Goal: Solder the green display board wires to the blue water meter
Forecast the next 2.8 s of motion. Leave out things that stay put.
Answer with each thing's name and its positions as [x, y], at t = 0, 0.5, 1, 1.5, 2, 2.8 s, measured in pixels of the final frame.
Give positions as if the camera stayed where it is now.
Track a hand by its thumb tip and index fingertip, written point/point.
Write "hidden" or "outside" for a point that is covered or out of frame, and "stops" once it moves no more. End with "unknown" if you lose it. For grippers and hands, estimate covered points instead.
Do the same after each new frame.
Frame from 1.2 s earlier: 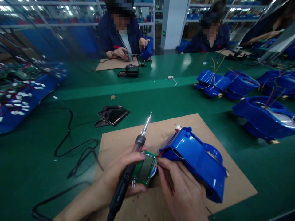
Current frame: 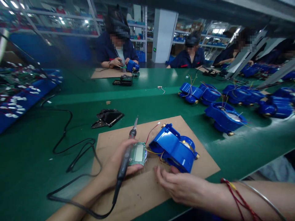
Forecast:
black and red soldering iron: [127, 152] [126, 155] [125, 156] [97, 167] [115, 185] hidden
bundle of coloured meter wires: [154, 154] [152, 152] [150, 206] [151, 183] [149, 187] [164, 170]
left hand: [140, 164]/[136, 143] [140, 165]/[135, 143] [140, 166]/[136, 143] [120, 168]/[109, 146] [133, 190]/[126, 177] unknown
right hand: [171, 189]/[158, 172] [163, 176]/[163, 174] [155, 202]/[152, 202] [152, 183]/[145, 190] [152, 189]/[146, 190] [155, 171]/[155, 179]

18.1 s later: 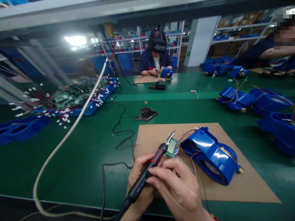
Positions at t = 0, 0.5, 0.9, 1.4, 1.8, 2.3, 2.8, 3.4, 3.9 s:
left hand: [159, 171]/[151, 157] [159, 169]/[153, 158] [160, 170]/[152, 159] [160, 170]/[153, 159] [160, 169]/[153, 159] [161, 170]/[155, 160] [164, 171]/[158, 161] stops

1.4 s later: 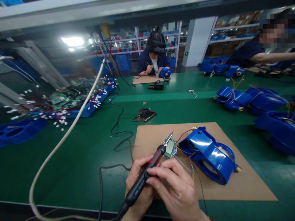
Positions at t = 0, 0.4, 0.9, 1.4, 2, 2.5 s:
left hand: [158, 171]/[150, 160] [158, 170]/[151, 160] [159, 171]/[153, 161] [161, 172]/[155, 162] stops

